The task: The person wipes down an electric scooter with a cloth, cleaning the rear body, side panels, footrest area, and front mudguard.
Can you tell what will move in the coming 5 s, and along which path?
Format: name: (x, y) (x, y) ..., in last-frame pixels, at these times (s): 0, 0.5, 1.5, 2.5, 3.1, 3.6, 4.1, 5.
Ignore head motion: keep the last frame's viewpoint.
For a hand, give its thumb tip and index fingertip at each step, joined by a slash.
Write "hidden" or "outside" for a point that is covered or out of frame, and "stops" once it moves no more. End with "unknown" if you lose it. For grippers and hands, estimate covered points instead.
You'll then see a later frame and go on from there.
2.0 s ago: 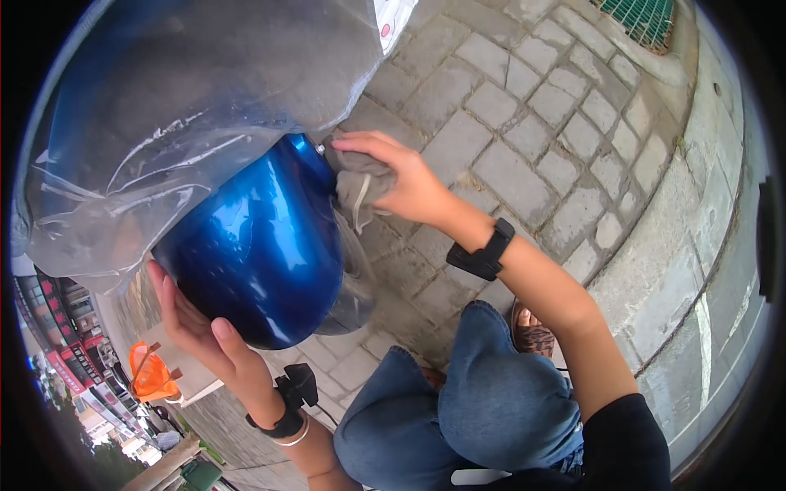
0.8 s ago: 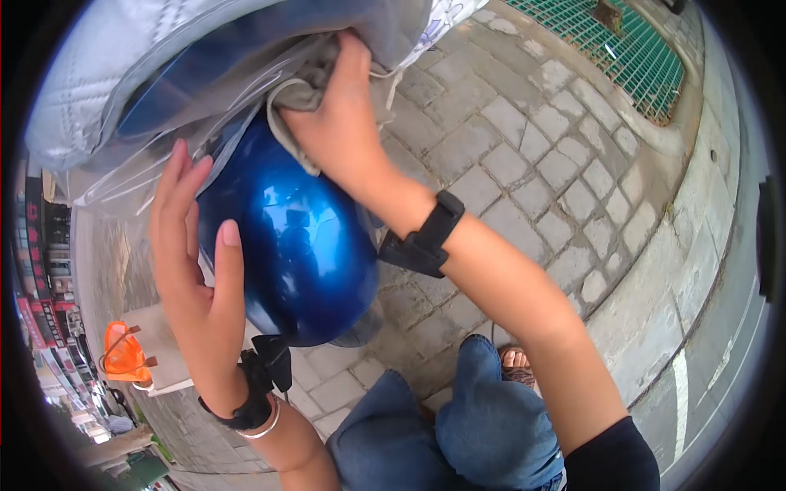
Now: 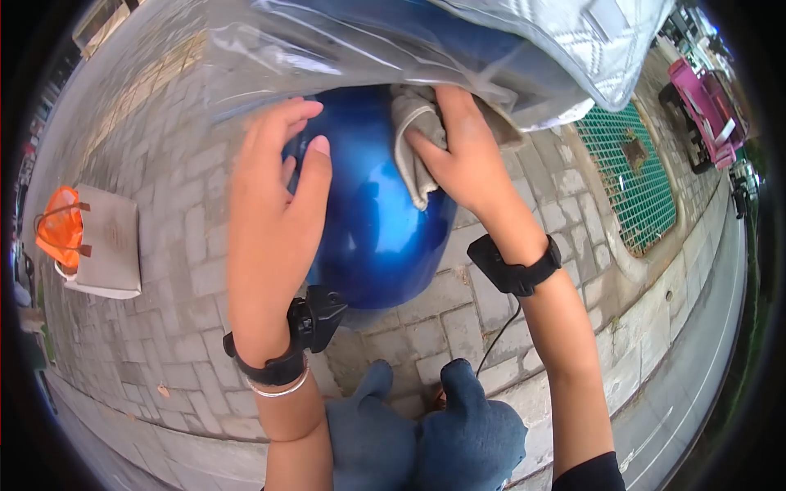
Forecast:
grey cleaning cloth: (420, 133) (398, 227) (303, 135) (257, 202) (490, 157) (475, 135) (448, 154) (486, 130)
clear plastic and silver quilted scooter cover: (418, 43) (418, 43) (418, 43) (418, 43) outside outside outside (558, 77)
left hand: (318, 143)/(315, 111) (288, 228)/(278, 187) (279, 119)/(273, 93) (230, 199)/(239, 161) (444, 5)/outside (418, 27)/outside (461, 71)/outside (541, 39)/outside
right hand: (407, 147)/(419, 84) (381, 293)/(334, 257) (394, 243)/(375, 198) (451, 163)/(480, 82) (596, 65)/(598, 31) (492, 136)/(516, 39) (487, 141)/(489, 97) (503, 110)/(506, 88)

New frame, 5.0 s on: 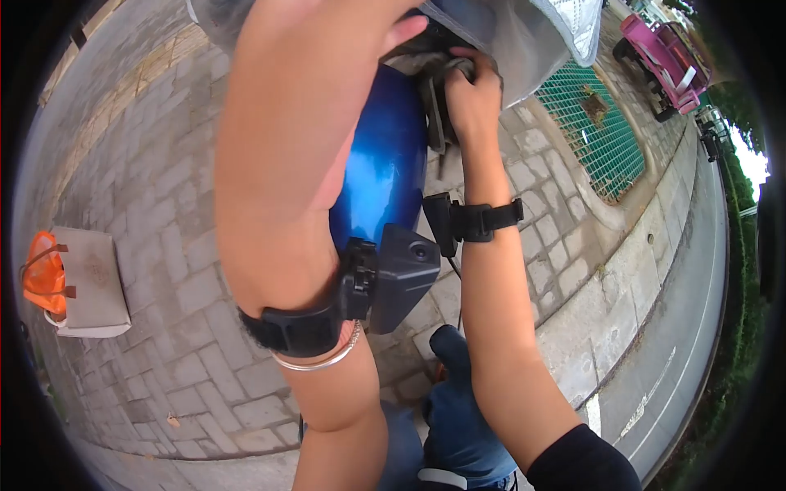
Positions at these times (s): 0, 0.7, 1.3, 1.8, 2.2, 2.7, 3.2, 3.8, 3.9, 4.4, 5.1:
grey cleaning cloth: (442, 92) (428, 89) (439, 99) (429, 74) (425, 74) (450, 97) (420, 48) (450, 114) (451, 116) (416, 52) (442, 90)
clear plastic and silver quilted scooter cover: (504, 31) (512, 54) (512, 47) (509, 65) (504, 58) (529, 59) (525, 67) (516, 72) (520, 74) stops
left hand: outside (478, 3)/outside outside outside outside outside outside outside outside (328, 85)/(354, 69) (334, 70)/(366, 54)
right hand: (456, 70)/(456, 52) (426, 64)/(445, 64) (437, 64)/(444, 59) (434, 80)/(426, 55) (442, 90)/(434, 61) (465, 91)/(463, 71) (433, 71)/(414, 42) (465, 95)/(457, 66) (461, 95)/(455, 67) (433, 71)/(414, 38) (453, 89)/(443, 61)

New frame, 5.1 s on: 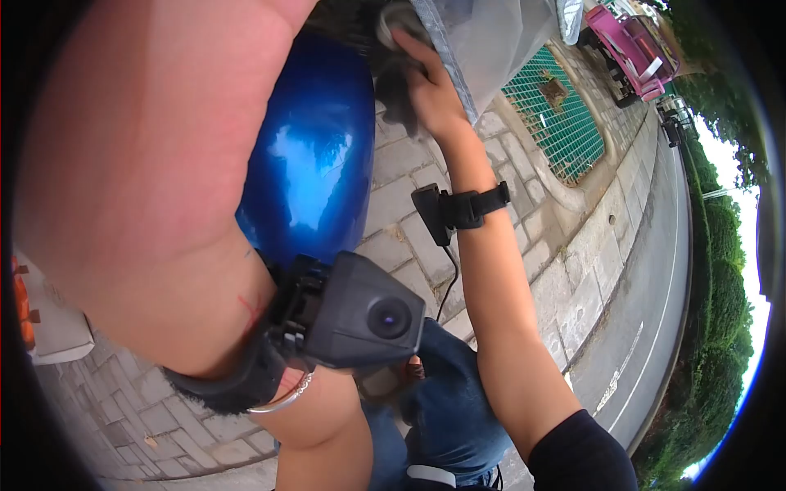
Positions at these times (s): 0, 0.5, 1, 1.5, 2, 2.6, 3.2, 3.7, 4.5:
grey cleaning cloth: (395, 68) (378, 76) (404, 124) (396, 96) (396, 117) (394, 118) (392, 114) (432, 114) hidden
clear plastic and silver quilted scooter cover: (491, 43) (487, 36) (502, 32) outside outside outside outside outside outside
left hand: (234, 8)/outside (233, 13)/outside outside unknown
right hand: (408, 66)/(398, 36) (370, 52)/(372, 50) (409, 78)/(414, 68) (379, 57)/(380, 30) (384, 80)/(367, 59) (384, 80)/(373, 64) (377, 78)/(370, 56) (431, 77)/(430, 58) (359, 52)/(352, 41)

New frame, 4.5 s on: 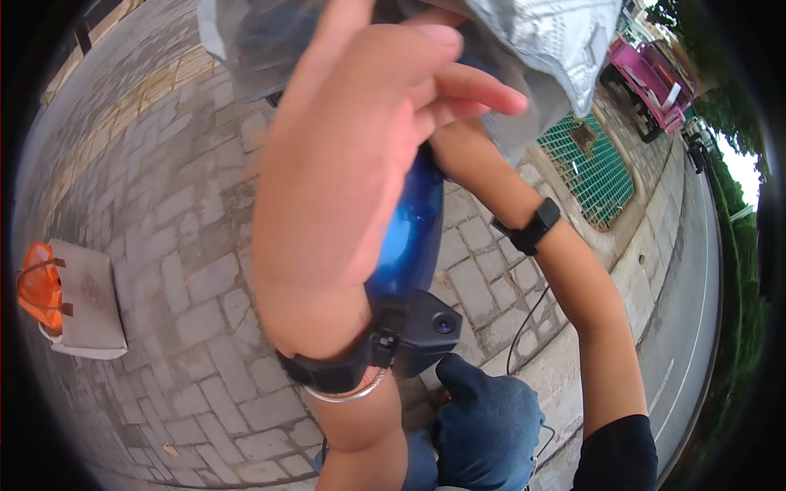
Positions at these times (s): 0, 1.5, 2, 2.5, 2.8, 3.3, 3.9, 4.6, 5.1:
grey cleaning cloth: hidden (430, 188) (376, 193) (373, 176) (375, 259) (410, 205) (314, 173) (270, 219) (261, 252)
clear plastic and silver quilted scooter cover: (491, 49) (474, 53) (438, 4) (426, 14) (443, 17) (435, 15) (403, 55) stops
left hand: (386, 20)/outside (346, 25)/outside (323, 24)/outside (265, 25)/(307, 4) (310, 11)/outside (250, 39)/(311, 5) (371, 265)/(307, 177) (270, 197)/(258, 172) (244, 225)/(249, 224)
right hand: (429, 129)/(421, 117) (362, 230)/(338, 215) (395, 229)/(387, 220) (404, 210)/(391, 177) (363, 320)/(339, 299) (320, 228)/(312, 210) (325, 153)/(305, 122) (335, 181)/(329, 121) (335, 181)/(329, 126)

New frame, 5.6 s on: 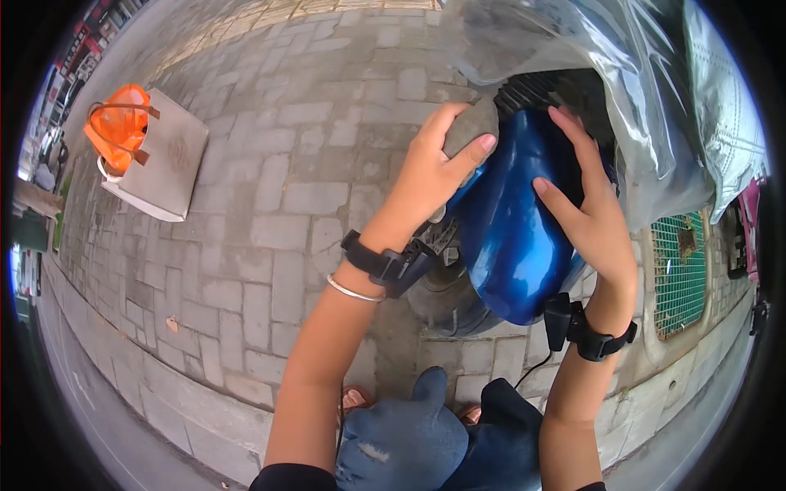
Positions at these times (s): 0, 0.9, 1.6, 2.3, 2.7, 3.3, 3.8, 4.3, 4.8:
grey cleaning cloth: (472, 129) (438, 133) (429, 150) (424, 149) (425, 157) (396, 176) (418, 176) (453, 134) (388, 199)
left hand: (494, 139)/(473, 113) (448, 151)/(439, 133) (442, 152)/(431, 135) (435, 135)/(430, 139) (424, 131)/(422, 136) (417, 150)/(412, 150) (437, 150)/(414, 136) (456, 130)/(447, 112) (395, 217)/(391, 196)
right hand: (544, 180)/(557, 116) (535, 212)/(546, 154) (543, 210)/(546, 161) (546, 217)/(547, 170) (547, 216)/(548, 170) (549, 217)/(549, 171) (551, 216)/(549, 171) (552, 216)/(549, 172) (554, 217)/(559, 176)

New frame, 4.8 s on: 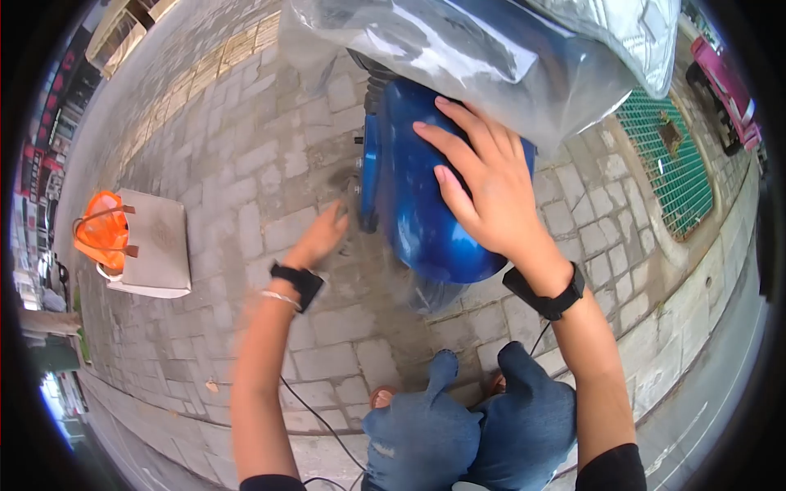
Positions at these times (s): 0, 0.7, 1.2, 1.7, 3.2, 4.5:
grey cleaning cloth: (340, 209) (365, 217) (369, 224) (373, 231) (359, 312) (382, 246)
left hand: (350, 222)/(344, 205) (367, 219)/(351, 201) unknown

